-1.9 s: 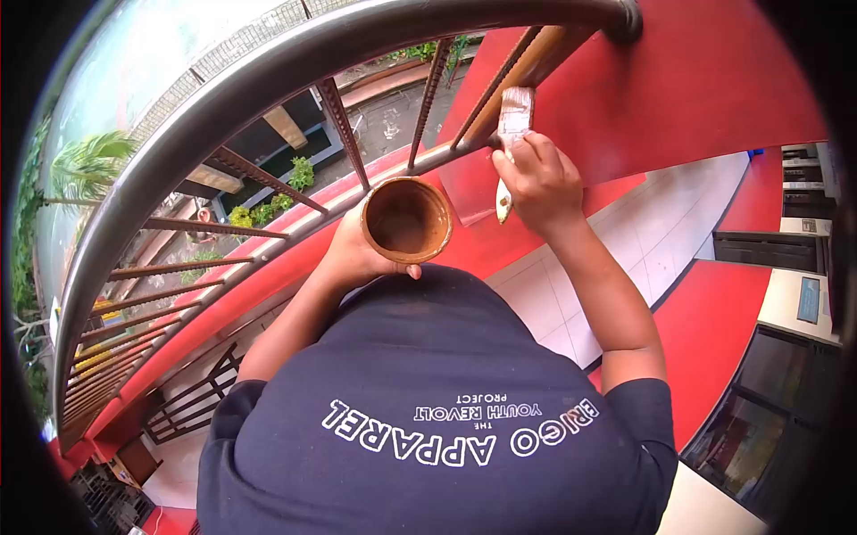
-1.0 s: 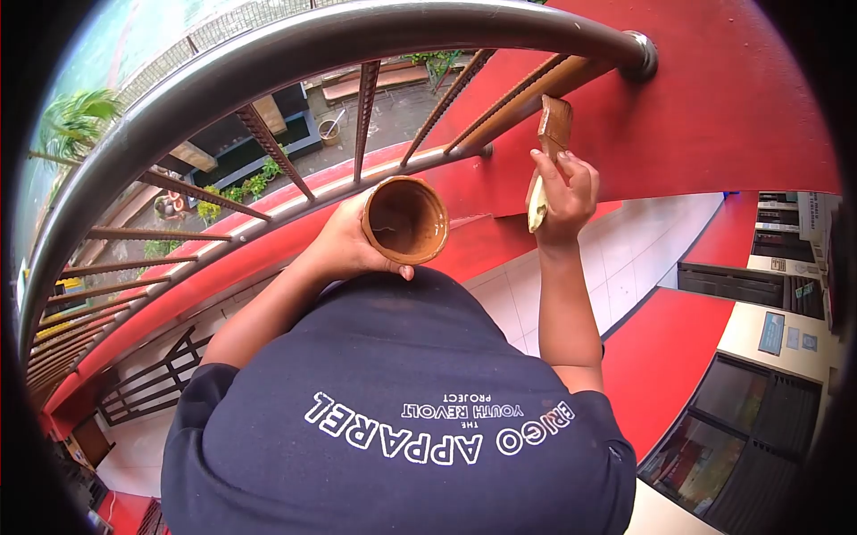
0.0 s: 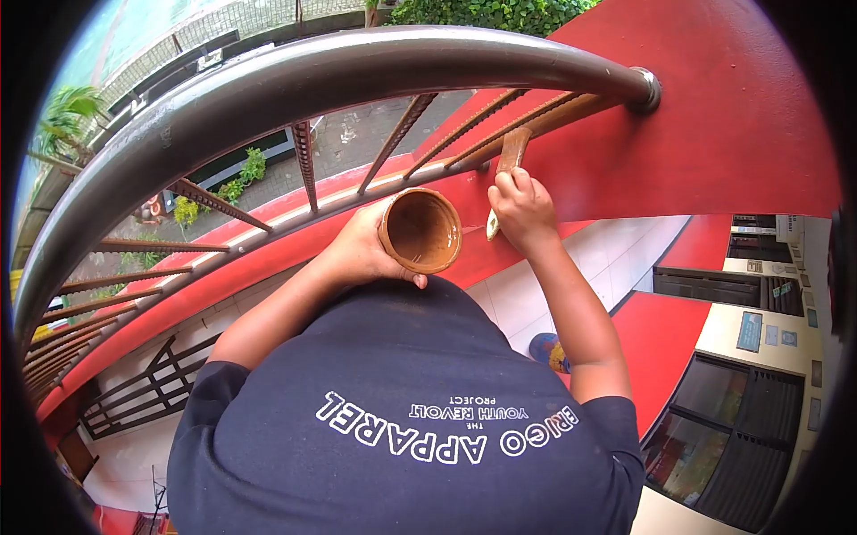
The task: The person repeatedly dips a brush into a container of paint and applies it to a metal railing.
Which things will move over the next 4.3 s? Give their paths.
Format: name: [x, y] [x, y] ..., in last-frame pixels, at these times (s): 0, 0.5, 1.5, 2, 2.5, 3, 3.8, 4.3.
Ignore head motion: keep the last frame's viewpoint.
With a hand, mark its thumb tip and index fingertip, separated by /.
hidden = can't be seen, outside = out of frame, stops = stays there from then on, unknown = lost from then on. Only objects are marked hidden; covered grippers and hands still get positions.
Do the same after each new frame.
round brown paint cup: [422, 230] [413, 226] [423, 309] [379, 349] [314, 349] [331, 331] [446, 267] [450, 243]
paintbrush with cream handle: [506, 178] [482, 217] [486, 335] [410, 375] [379, 384] [386, 386] [511, 310] [533, 285]
left hand: [428, 295]/[434, 201] [418, 283]/[427, 195] [440, 360]/[422, 261] [401, 387]/[380, 303] [331, 394]/[315, 304] [350, 377]/[333, 285] [456, 305]/[451, 222] [460, 278]/[450, 200]
right hand: [502, 195]/[506, 202] [481, 228]/[475, 221] [474, 325]/[479, 322] [396, 369]/[396, 363] [375, 379]/[382, 369] [393, 393]/[400, 385] [524, 313]/[530, 301] [547, 284]/[550, 275]

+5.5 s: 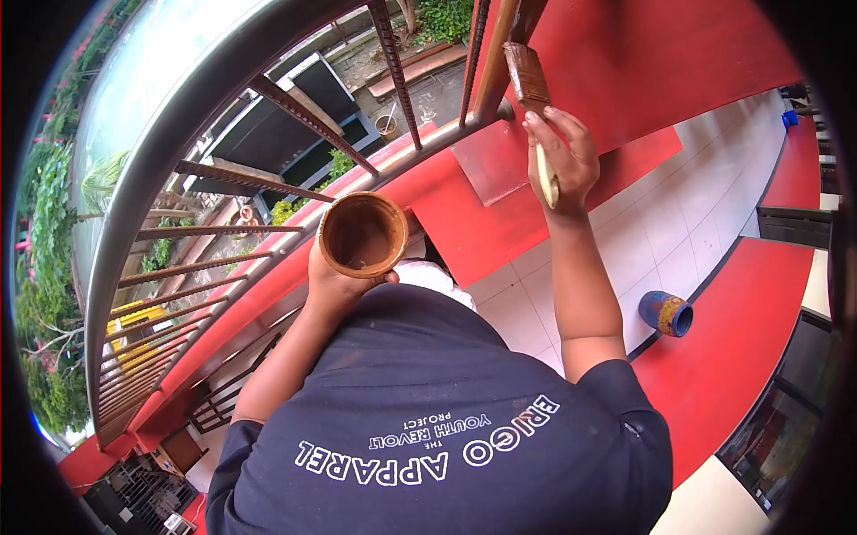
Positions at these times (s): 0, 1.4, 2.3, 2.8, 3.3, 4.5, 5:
round brown paint cup: [363, 235] [353, 254] [349, 249] [350, 249] [349, 253] [342, 261] [321, 281]
paintbrush with cream handle: [537, 118] [520, 130] [509, 136] [542, 148] [540, 130] [507, 157] [483, 165]
left hand: [403, 277]/[359, 202] [391, 293]/[352, 225] [388, 288]/[346, 219] [392, 289]/[351, 223] [388, 290]/[348, 233] [378, 302]/[336, 234] [349, 323]/[318, 248]
right hand: [531, 129]/[529, 112] [517, 140]/[508, 125] [513, 151]/[502, 137] [540, 149]/[544, 144] [546, 128]/[544, 126] [503, 165]/[510, 157] [483, 176]/[477, 163]

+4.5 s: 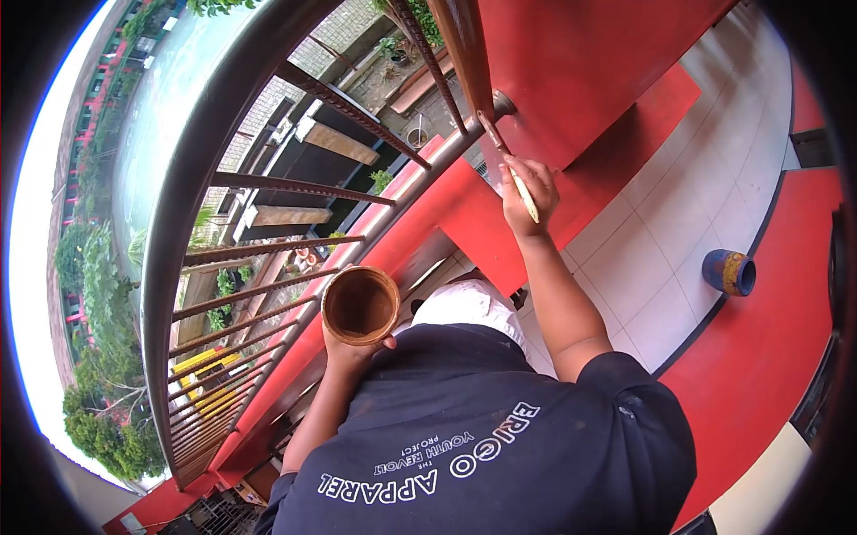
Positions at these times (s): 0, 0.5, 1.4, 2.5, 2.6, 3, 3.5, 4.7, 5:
round brown paint cup: [360, 305] [348, 325] [352, 334] [352, 321] [357, 322] [365, 313] [368, 302] [379, 300] [382, 298]
paintbrush with cream handle: [508, 159] [489, 172] [496, 160] [542, 174] [536, 161] [544, 148] [534, 119] [527, 101] [556, 43]
left hand: [398, 340]/[352, 279] [379, 361]/[342, 294] [376, 367]/[346, 304] [379, 356]/[350, 292] [383, 357]/[354, 291] [393, 351]/[358, 276] [397, 342]/[359, 269] [415, 336]/[373, 266] [419, 335]/[377, 265]
right hand: [506, 169]/[510, 158] [492, 183]/[482, 171] [497, 166]/[491, 155] [544, 171]/[544, 168] [538, 156]/[538, 154] [549, 142]/[545, 141] [544, 116]/[541, 114] [547, 101]/[539, 104] [583, 54]/[569, 55]

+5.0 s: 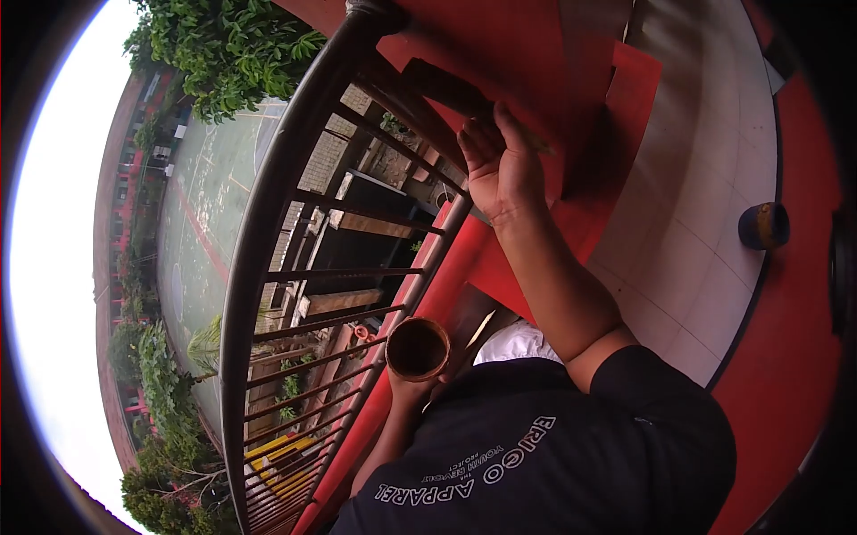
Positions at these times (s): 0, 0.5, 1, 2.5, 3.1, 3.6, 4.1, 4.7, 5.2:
paintbrush with cream handle: [479, 106] [453, 85] [448, 92] [494, 155] [535, 183] [516, 160] [509, 167] [527, 166] [583, 211]
right hand: [501, 106]/[495, 110] [480, 83]/[474, 87] [471, 86]/[463, 91] [509, 149]/[505, 153] [538, 177]/[537, 177] [512, 161]/[515, 158] [505, 168]/[508, 164] [523, 163]/[523, 160] [583, 213]/[586, 197]

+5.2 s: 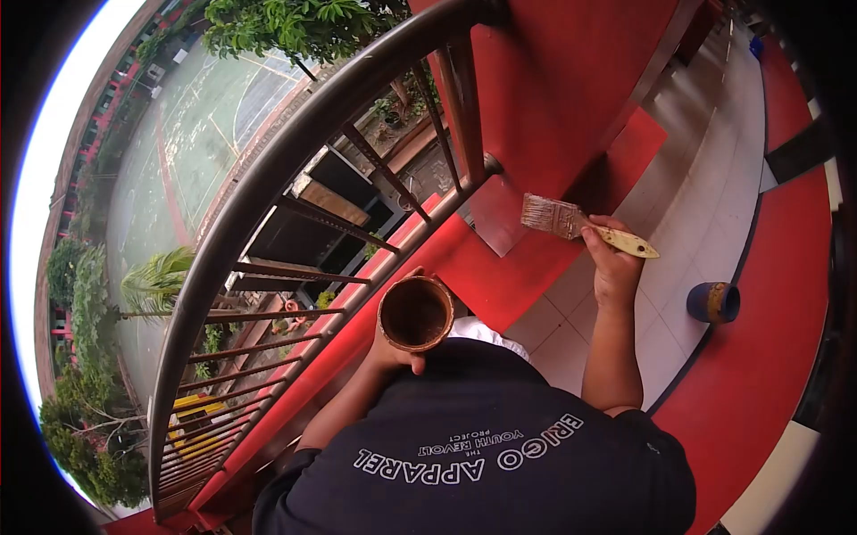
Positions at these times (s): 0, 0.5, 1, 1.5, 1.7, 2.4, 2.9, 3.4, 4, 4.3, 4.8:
round brown paint cup: [415, 314] [420, 323] [393, 331] [401, 321] [401, 318] [411, 300] [408, 286] [403, 293] [403, 285] [412, 282] [410, 281]
paintbrush with cream handle: [587, 227] [593, 293] [415, 340] [396, 321] [400, 318] [481, 280] [526, 245] [548, 219] [534, 197] [512, 174] [515, 174]
left hand: [418, 376]/[415, 278] [419, 397]/[386, 245] [427, 388]/[331, 264] [439, 366]/[331, 263] [441, 363]/[331, 261] [446, 331]/[342, 251] [447, 334]/[348, 241] [440, 334]/[361, 247] [435, 324]/[363, 245] [448, 321]/[366, 240] [445, 319]/[364, 240]
right hand: [587, 229]/[592, 217] [580, 324]/[610, 286] [414, 349]/[403, 332] [387, 333]/[379, 316] [390, 333]/[382, 316] [479, 286]/[474, 265] [545, 229]/[531, 226] [559, 222]/[555, 222] [531, 196]/[533, 190] [511, 178]/[514, 171] [513, 176]/[517, 170]

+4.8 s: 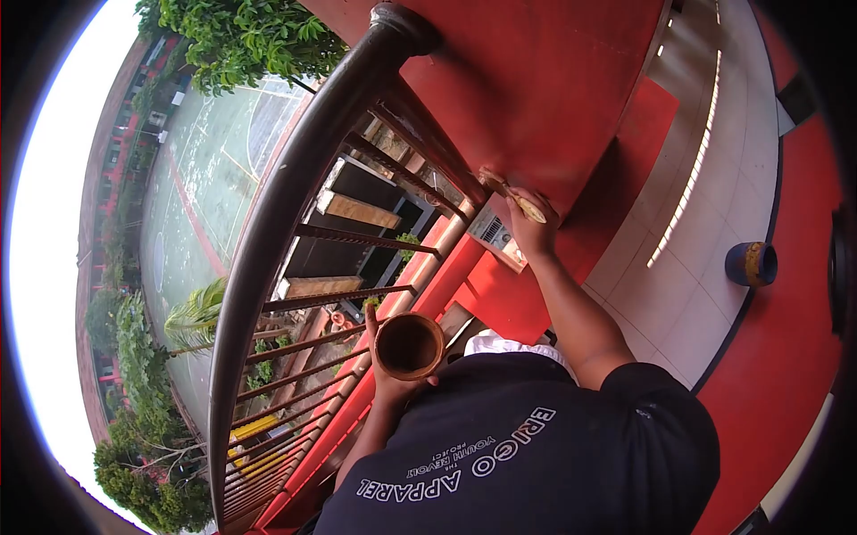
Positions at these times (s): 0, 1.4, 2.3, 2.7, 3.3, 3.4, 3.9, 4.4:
paintbrush with cream handle: [513, 197] [506, 234] [544, 219] [545, 230] [518, 202] stops
left hand: [445, 382]/[361, 308] [448, 388]/[365, 310] [443, 375]/[369, 304] [451, 366]/[382, 295] [451, 375]/[379, 304] [452, 377]/[378, 304] [450, 380]/[377, 301] [442, 381]/[375, 302]
right hand: [511, 199]/[514, 192] [505, 232]/[507, 224] [544, 220]/[547, 213] [548, 231]/[548, 229] [527, 205]/[522, 206] [527, 204]/[523, 204] [513, 189]/[514, 192] [517, 196]/[518, 207]

